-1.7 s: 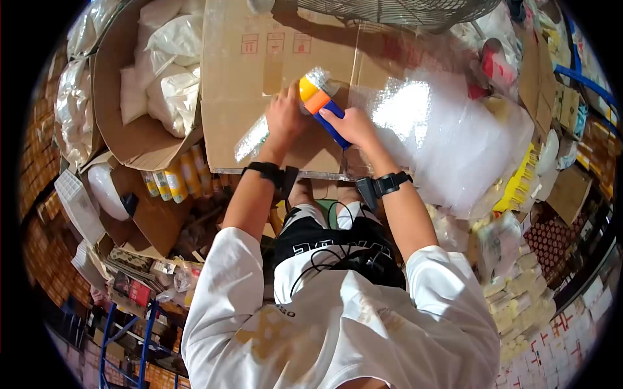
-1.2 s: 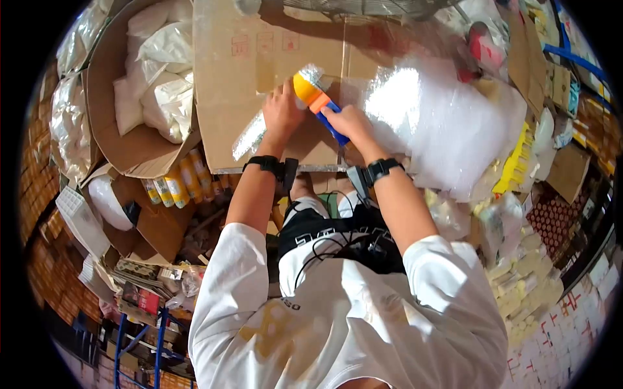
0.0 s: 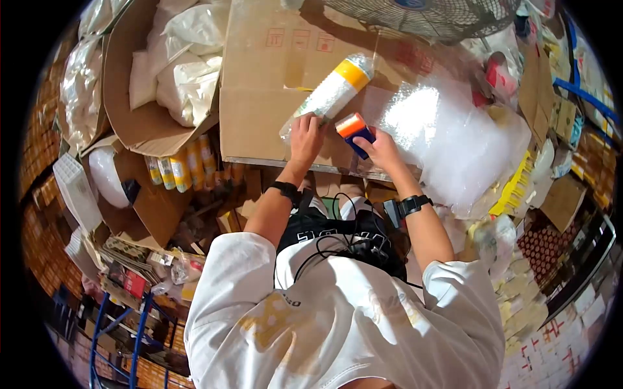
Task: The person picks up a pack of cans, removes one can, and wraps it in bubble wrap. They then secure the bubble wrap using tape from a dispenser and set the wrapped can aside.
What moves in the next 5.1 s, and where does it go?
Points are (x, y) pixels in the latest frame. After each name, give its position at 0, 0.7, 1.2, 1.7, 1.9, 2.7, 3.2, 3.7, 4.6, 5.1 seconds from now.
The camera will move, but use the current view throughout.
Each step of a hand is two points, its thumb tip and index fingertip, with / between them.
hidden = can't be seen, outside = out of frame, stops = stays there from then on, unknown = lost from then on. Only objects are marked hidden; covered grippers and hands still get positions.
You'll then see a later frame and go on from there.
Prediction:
bubble-wrapped can with yellow tape: (329, 96) (339, 90) (335, 88) (338, 91) (339, 92) (337, 92) (335, 90) (336, 86) (329, 81) (331, 79)
blue and orange tape dispenser: (356, 134) (336, 118) (335, 118) (347, 134) (338, 125) (337, 122) (335, 121) (328, 115) (322, 113) (321, 112)
left hand: (326, 126)/(320, 117) (323, 127)/(301, 106) (319, 128)/(301, 103) (322, 130)/(309, 98) (322, 130)/(313, 104) (324, 131)/(316, 103) (319, 127)/(310, 103) (317, 124)/(310, 93) (314, 122)/(293, 95) (315, 123)/(293, 96)
right hand: (352, 136)/(359, 134) (325, 111)/(346, 126) (326, 113)/(345, 133) (342, 135)/(349, 134) (332, 127)/(343, 133) (331, 119)/(348, 134) (329, 117)/(344, 134) (323, 112)/(341, 128) (315, 113)/(338, 120) (316, 111)/(338, 119)

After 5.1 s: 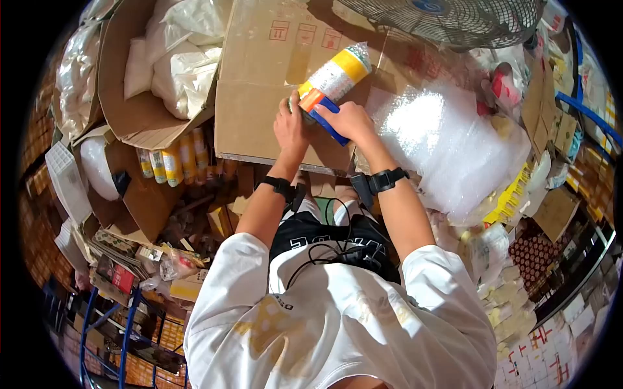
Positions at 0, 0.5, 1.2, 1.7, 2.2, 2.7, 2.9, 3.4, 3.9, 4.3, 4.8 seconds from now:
bubble-wrapped can with yellow tape: (335, 78) (333, 79) (327, 77) (328, 76) (325, 80) (328, 82) (325, 82) (324, 81) (326, 88) (323, 86) (321, 84)
blue and orange tape dispenser: (323, 112) (322, 112) (326, 114) (325, 115) (323, 117) (327, 121) (326, 122) (329, 122) (331, 126) (328, 125) (327, 122)
left hand: (315, 123)/(294, 94) (316, 120)/(296, 94) (309, 121)/(294, 89) (314, 119)/(294, 92) (312, 125)/(293, 96) (319, 124)/(298, 88) (312, 122)/(300, 92) (311, 124)/(300, 105) (312, 132)/(300, 102) (313, 126)/(295, 105) (315, 129)/(302, 103)
right hand: (318, 111)/(340, 121) (316, 110)/(338, 120) (319, 113)/(342, 120) (318, 114)/(342, 121) (317, 114)/(340, 124) (319, 120)/(342, 128) (320, 121)/(338, 131) (322, 122)/(342, 132) (325, 126)/(344, 133) (322, 126)/(340, 134) (322, 124)/(339, 132)

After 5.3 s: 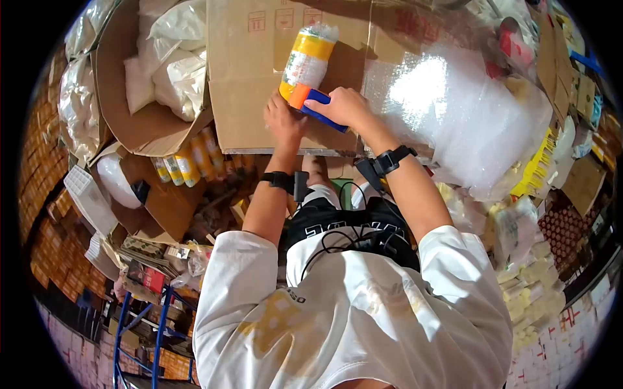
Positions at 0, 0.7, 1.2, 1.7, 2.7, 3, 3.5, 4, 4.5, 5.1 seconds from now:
bubble-wrapped can with yellow tape: (307, 66) (302, 68) (302, 68) (305, 67) (310, 120) (293, 116) (287, 112) (286, 119) (284, 119) (277, 119)
blue and orange tape dispenser: (315, 105) (320, 107) (330, 110) (344, 107) (388, 112) (370, 96) (353, 82) stops
left hand: (305, 108)/(277, 88) (299, 115)/(278, 87) (304, 111)/(281, 93) (307, 108)/(282, 94) (284, 112)/(311, 101) (270, 114)/(295, 100) (266, 113)/(286, 96) (264, 112)/(289, 97) (262, 99)/(255, 92) (262, 127)/(258, 127)
right hand: (308, 104)/(333, 110) (311, 109)/(337, 110) (324, 112)/(346, 113) (340, 108)/(351, 109) (385, 134)/(397, 113) (376, 115)/(374, 95) (369, 86)/(357, 76) (307, 152)/(298, 143) (305, 143)/(309, 135) (289, 117)/(291, 110)

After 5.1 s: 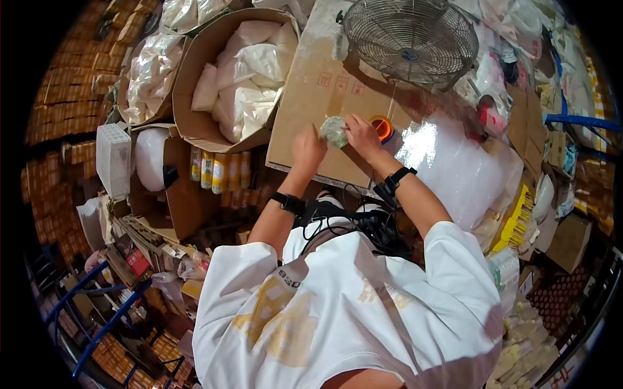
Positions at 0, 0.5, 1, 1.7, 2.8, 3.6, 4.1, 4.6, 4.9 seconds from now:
bubble-wrapped can with yellow tape: (334, 131) (335, 128) (331, 130) (338, 124) (336, 129) (336, 129) (339, 129) (321, 132) (322, 133)
blue and orange tape dispenser: (381, 129) (381, 129) (381, 129) (381, 129) (381, 129) (376, 132) (369, 127) (333, 124) (340, 122)
left hand: (321, 136)/(318, 136) (326, 127)/(323, 131) (322, 128)/(325, 129) (336, 127)/(335, 129) (336, 125)/(330, 128) (341, 126)/(330, 119) (345, 130)/(333, 120) (347, 135)/(327, 119) (350, 139)/(328, 118)
right hand: (343, 130)/(347, 125) (340, 131)/(346, 125) (335, 128)/(337, 125) (336, 139)/(334, 126) (338, 124)/(349, 125) (380, 143)/(377, 135) (376, 140)/(378, 123) (329, 124)/(356, 119) (335, 124)/(358, 112)

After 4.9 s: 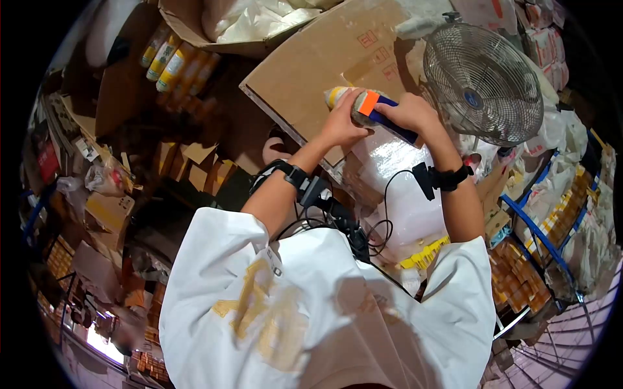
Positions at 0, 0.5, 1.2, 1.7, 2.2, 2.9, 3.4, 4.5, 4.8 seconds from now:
bubble-wrapped can with yellow tape: (346, 101) (350, 102) (368, 103) (365, 102) (354, 89) (314, 66) (330, 83) (333, 89) (380, 121)
blue and orange tape dispenser: (383, 112) (391, 117) (386, 130) (373, 133) (364, 127) (333, 79) (347, 108) (364, 136) (403, 144)
left hand: (372, 130)/(364, 91) (367, 103)/(362, 92) (362, 94)/(363, 88) (377, 87)/(371, 87) (366, 69)/(364, 76) (317, 57)/(306, 59) (327, 75)/(333, 64) (344, 122)/(361, 109) (376, 136)/(396, 112)
right hand: (376, 109)/(399, 111) (387, 115)/(403, 125) (385, 127)/(387, 138) (374, 130)/(368, 132) (365, 126)/(361, 131) (331, 76)/(343, 83) (344, 103)/(355, 112) (365, 133)/(362, 144) (407, 144)/(397, 151)

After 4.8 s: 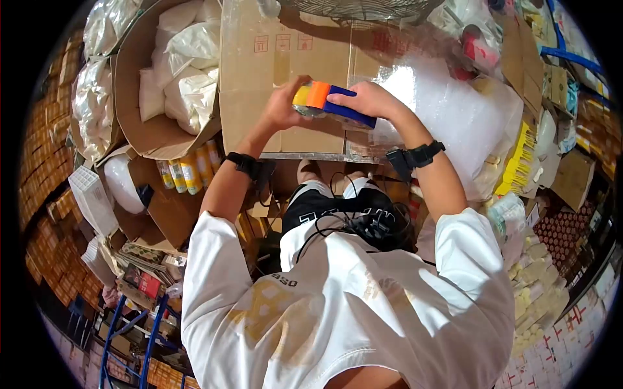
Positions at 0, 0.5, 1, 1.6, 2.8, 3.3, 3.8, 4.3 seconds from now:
bubble-wrapped can with yellow tape: (304, 102) (278, 112) (239, 106) (259, 105) (285, 104) (312, 115) (308, 114) (316, 115)
blue and orange tape dispenser: (334, 101) (308, 112) (265, 108) (266, 106) (344, 120) (338, 112) (336, 114) (347, 120)
left hand: (314, 116)/(310, 79) (287, 124)/(279, 91) (241, 124)/(229, 93) (256, 125)/(243, 92) (308, 112)/(318, 94) (323, 124)/(319, 85) (313, 123)/(311, 89) (327, 114)/(317, 92)
right hand: (330, 101)/(348, 108) (303, 115)/(321, 112) (260, 112)/(279, 104) (259, 108)/(277, 99) (340, 117)/(356, 123) (335, 114)/(356, 115) (332, 115)/(349, 115) (341, 120)/(363, 116)

